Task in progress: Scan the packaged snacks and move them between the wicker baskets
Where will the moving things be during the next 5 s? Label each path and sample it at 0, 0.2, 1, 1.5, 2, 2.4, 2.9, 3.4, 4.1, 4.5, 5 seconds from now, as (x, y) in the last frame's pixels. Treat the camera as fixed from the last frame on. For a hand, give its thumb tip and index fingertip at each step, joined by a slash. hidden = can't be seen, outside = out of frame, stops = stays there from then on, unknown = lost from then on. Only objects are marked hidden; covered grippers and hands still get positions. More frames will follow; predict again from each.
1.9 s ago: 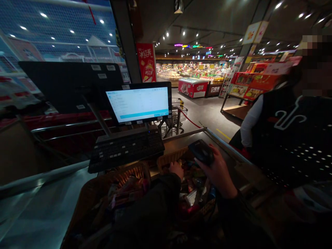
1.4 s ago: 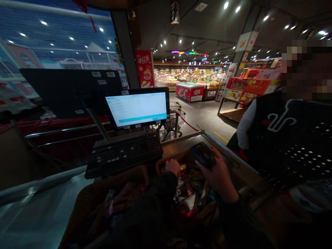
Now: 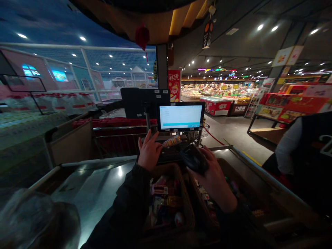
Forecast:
black handheld barcode scanner: (193, 158) (191, 160) (188, 166) (181, 176) (192, 174) (232, 170) (251, 165) (246, 161) (243, 159) (239, 159) (218, 156)
orange and white snack tube: (172, 141) (170, 142) (166, 148) (160, 172) hidden hidden hidden hidden hidden hidden hidden
thin pink snack stick: hidden hidden hidden hidden hidden hidden hidden hidden (209, 151) (202, 151) (185, 139)
left hand: (161, 146)/(163, 149) (159, 147)/(160, 150) (154, 153)/(156, 156) (150, 176)/(152, 178) (157, 188)/(158, 184) (192, 181)/(192, 177) (215, 183)/(211, 176) (212, 179)/(211, 175) (201, 154)/(201, 151) (194, 149)/(192, 150) (175, 140)/(175, 141)
right hand: (190, 167)/(190, 155) (188, 170)/(187, 157) (185, 174)/(184, 162) (178, 185)/(178, 173) (189, 182)/(190, 170) (225, 176)/(227, 169) (244, 170)/(248, 163) (241, 165)/(242, 159) (238, 163)/(239, 158) (234, 165)/(235, 158) (214, 164)/(213, 153)

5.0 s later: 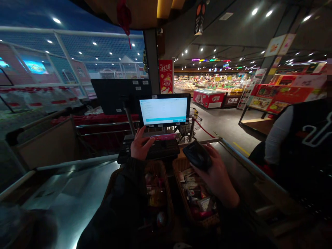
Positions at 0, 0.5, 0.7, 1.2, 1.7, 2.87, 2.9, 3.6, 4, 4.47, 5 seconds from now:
black handheld barcode scanner: (198, 156) (181, 160) (179, 162) (172, 167) (164, 174) (197, 166) (200, 166) (239, 164) (239, 161) (237, 161) (205, 156)
thin pink snack stick: (165, 137) (152, 137) (150, 138) (142, 144) (138, 166) hidden hidden hidden hidden hidden hidden
left hand: (154, 138)/(154, 140) (135, 140)/(138, 139) (132, 141)/(136, 140) (125, 147)/(129, 146) (124, 165)/(126, 167) (155, 171)/(154, 169) (159, 171)/(158, 169) (210, 194)/(209, 184) (211, 195)/(212, 185) (198, 175)/(198, 170) (167, 144)/(168, 142)
right hand: (193, 164)/(193, 152) (177, 170)/(176, 155) (174, 172)/(173, 159) (168, 177)/(167, 165) (160, 184)/(160, 171) (189, 174)/(194, 165) (193, 174)/(197, 165) (231, 169)/(236, 162) (231, 166)/(235, 160) (229, 167)/(233, 159) (199, 164)/(200, 153)

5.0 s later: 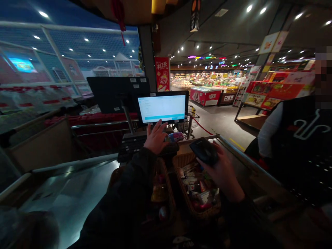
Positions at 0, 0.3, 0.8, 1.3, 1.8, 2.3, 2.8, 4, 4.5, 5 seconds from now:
black handheld barcode scanner: (204, 151) (188, 151) (175, 157) (169, 160) (161, 164) (149, 171) (171, 165) (234, 156) (228, 153) (210, 150)
small blue and pink candy pack: (175, 136) (159, 131) (153, 134) (149, 134) (141, 145) (130, 175) hidden hidden hidden hidden
square white and purple snack packet: hidden hidden hidden hidden hidden hidden hidden hidden (202, 161) (179, 139)
left hand: (167, 141)/(168, 139) (150, 135)/(152, 133) (143, 138)/(144, 135) (139, 139)/(140, 137) (132, 151)/(132, 150) (123, 179)/(125, 177) (139, 177)/(141, 170) (204, 195)/(203, 193) (192, 159)/(192, 160) (169, 140)/(170, 141)
right hand: (199, 158)/(200, 148) (183, 160)/(183, 147) (171, 166)/(171, 152) (166, 170)/(164, 157) (156, 173)/(158, 159) (144, 183)/(145, 168) (166, 174)/(169, 162) (227, 162)/(230, 154) (222, 158)/(225, 150) (204, 156)/(205, 149)

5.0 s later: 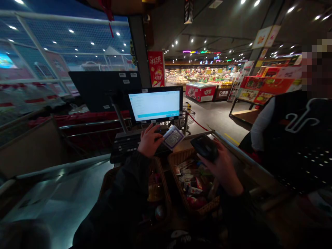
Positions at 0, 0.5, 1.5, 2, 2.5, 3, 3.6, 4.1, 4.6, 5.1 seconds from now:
black handheld barcode scanner: (205, 147) (177, 149) (163, 160) (158, 174) (155, 179) (194, 166) (226, 165) (225, 157) (213, 149) (191, 154)
square white and purple snack packet: (173, 138) (154, 133) (139, 139) (132, 163) (131, 185) hidden hidden hidden hidden hidden
long flat white snack pack: hidden hidden hidden hidden hidden hidden hidden hidden (182, 148) (158, 141)
left hand: (163, 139)/(164, 139) (143, 133)/(145, 135) (127, 141)/(129, 142) (121, 163)/(123, 164) (124, 181)/(124, 183) (160, 178)/(161, 173) (193, 185)/(194, 183) (193, 176)/(195, 178) (168, 148)/(169, 150) (145, 144)/(147, 146)
right hand: (199, 154)/(200, 147) (173, 159)/(174, 145) (160, 169)/(159, 156) (154, 185)/(155, 169) (151, 191)/(153, 174) (188, 177)/(191, 165) (217, 172)/(222, 163) (219, 163)/(222, 155) (207, 157)/(209, 149) (187, 162)/(187, 151)

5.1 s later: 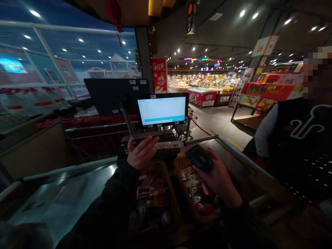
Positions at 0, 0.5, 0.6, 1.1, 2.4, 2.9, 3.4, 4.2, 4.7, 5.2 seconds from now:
black handheld barcode scanner: (199, 158) (181, 161) (179, 163) (173, 165) (166, 169) (189, 166) (232, 158) (232, 152) (225, 150) (190, 162)
long flat white snack pack: (168, 145) (156, 141) (154, 141) (148, 144) (142, 180) stops
green candy pack: hidden hidden hidden hidden hidden hidden hidden hidden (202, 144) (167, 136)
left hand: (155, 148)/(157, 150) (138, 150)/(143, 152) (136, 150)/(141, 154) (131, 154)/(133, 159) (140, 190)/(142, 185) (167, 183)/(166, 175) (205, 179)/(202, 173) (209, 178)/(210, 174) (195, 149)/(196, 146) (159, 141)/(162, 137)
right hand: (196, 166)/(195, 155) (176, 171)/(175, 158) (175, 171)/(174, 158) (169, 174)/(167, 162) (163, 179)/(164, 166) (186, 175)/(187, 165) (225, 164)/(229, 157) (227, 157)/(229, 150) (220, 156)/(221, 149) (187, 171)/(184, 156)

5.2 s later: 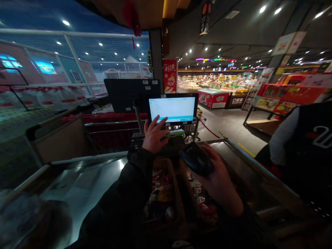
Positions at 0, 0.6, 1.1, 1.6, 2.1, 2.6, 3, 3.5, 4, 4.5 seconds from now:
black handheld barcode scanner: (197, 159) (178, 165) (174, 171) (172, 171) (180, 169) (215, 162) (230, 159) (233, 154) (222, 153) (198, 156)
green candy pack: (175, 133) (162, 135) (156, 138) (154, 161) (158, 180) stops
pink rectangular snack packet: hidden hidden hidden hidden hidden hidden hidden hidden (195, 152) (172, 141)
left hand: (167, 138)/(170, 134) (153, 139)/(156, 135) (148, 143)/(151, 139) (146, 165)/(149, 163) (155, 178)/(158, 171) (189, 180)/(190, 173) (213, 198)/(209, 180) (208, 195)/(210, 183) (184, 158)/(186, 146) (161, 149)/(162, 136)
right hand: (192, 168)/(190, 153) (174, 176)/(172, 159) (168, 182)/(167, 165) (168, 182)/(169, 167) (177, 178)/(178, 165) (209, 170)/(211, 161) (223, 164)/(225, 157) (227, 159)/(228, 152) (216, 159)/(217, 152) (193, 164)/(192, 153)

